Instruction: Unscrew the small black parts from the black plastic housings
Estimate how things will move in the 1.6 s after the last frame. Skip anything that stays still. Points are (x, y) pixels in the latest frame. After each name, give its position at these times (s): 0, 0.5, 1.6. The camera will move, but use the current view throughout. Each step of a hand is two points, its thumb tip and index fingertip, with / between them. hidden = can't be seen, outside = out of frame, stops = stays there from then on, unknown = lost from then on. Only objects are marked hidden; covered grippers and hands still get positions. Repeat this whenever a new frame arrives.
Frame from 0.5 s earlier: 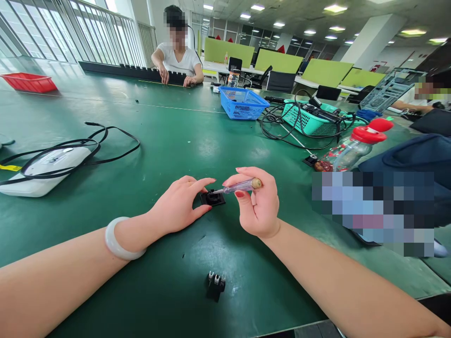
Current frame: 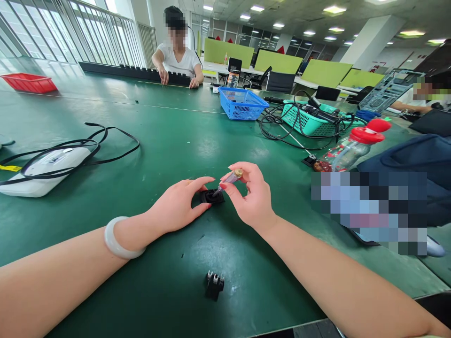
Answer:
clear-handled screwdriver: (228, 181) (245, 168) (240, 173)
black plastic housing frame: (211, 196) (204, 177) (200, 189)
small black part with metal terminals: (214, 284) (214, 284) (215, 251)
left hand: (209, 203)/(214, 181) (198, 184)/(203, 171) (226, 257)/(246, 219)
right hand: (224, 183)/(228, 170) (259, 156)/(262, 154) (252, 158)/(256, 160)

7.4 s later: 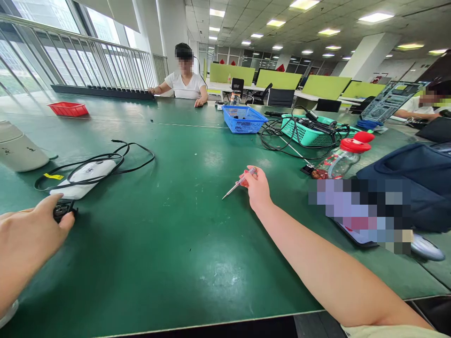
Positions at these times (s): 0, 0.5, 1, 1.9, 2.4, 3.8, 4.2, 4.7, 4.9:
black plastic housing frame: hidden hidden (107, 203) (213, 203) stops
right hand: (243, 170)/(247, 168) (243, 169)/(247, 168) (243, 167)/(247, 165) (241, 166)/(247, 181) (248, 166)/(249, 178) (239, 170)/(245, 154) (242, 168)/(245, 156) stops

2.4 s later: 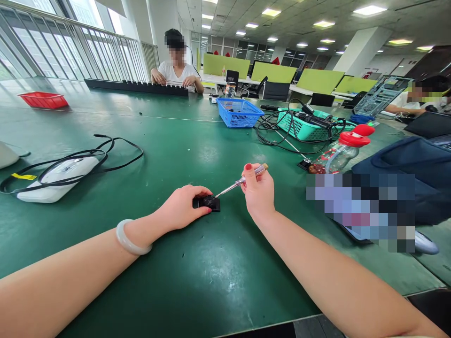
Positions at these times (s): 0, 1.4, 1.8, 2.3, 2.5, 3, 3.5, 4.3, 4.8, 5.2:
clear-handled screwdriver: (241, 181) (234, 174) (233, 176) (231, 175) (231, 176) (231, 177) (231, 176) stops
right hand: (245, 162)/(245, 175) (235, 167)/(242, 149) (238, 165)/(242, 151) (236, 166)/(241, 153) (237, 166)/(241, 155) (236, 166)/(240, 156) (237, 165)/(241, 155) (237, 171)/(239, 155) stops

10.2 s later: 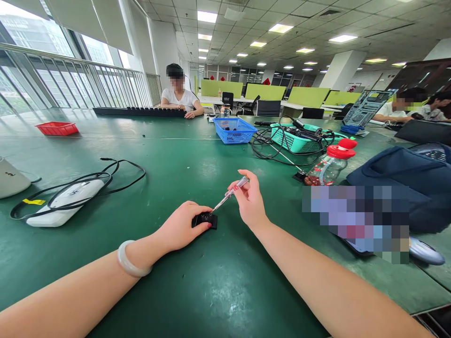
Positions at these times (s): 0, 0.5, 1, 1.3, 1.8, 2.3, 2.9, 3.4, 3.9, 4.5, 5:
right hand: (233, 185)/(237, 174) (233, 184)/(238, 173) (226, 186)/(236, 177) (227, 185)/(235, 178) (228, 186)/(234, 178) (231, 183)/(233, 177) (230, 182)/(234, 178) (229, 183)/(232, 182) (230, 182)/(232, 184) (232, 186)/(236, 184) (233, 187)/(235, 184)

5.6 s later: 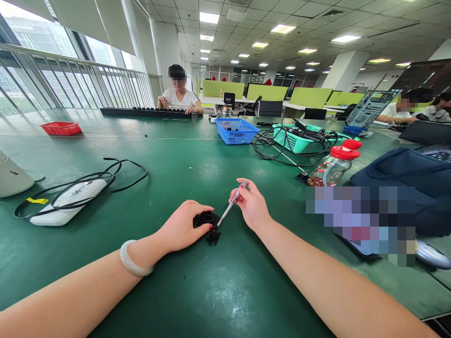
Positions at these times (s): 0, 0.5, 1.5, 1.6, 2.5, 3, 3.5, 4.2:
clear-handled screwdriver: (232, 203) (230, 197) (223, 200) (223, 200) (218, 209) (225, 204) (223, 200) (234, 190)
black plastic housing frame: (206, 219) (204, 217) (204, 212) (203, 212) (204, 214) (206, 214) (206, 211) (190, 195)
left hand: (209, 225)/(214, 211) (208, 223)/(213, 210) (203, 217)/(209, 204) (203, 218)/(209, 204) (206, 219)/(211, 209) (205, 218)/(209, 204) (206, 215)/(212, 203) (184, 198)/(193, 190)
right hand: (237, 184)/(238, 181) (233, 194)/(233, 183) (223, 200)/(220, 189) (220, 202)/(218, 190) (220, 211)/(212, 204) (225, 209)/(219, 197) (223, 202)/(221, 193) (236, 183)/(244, 177)

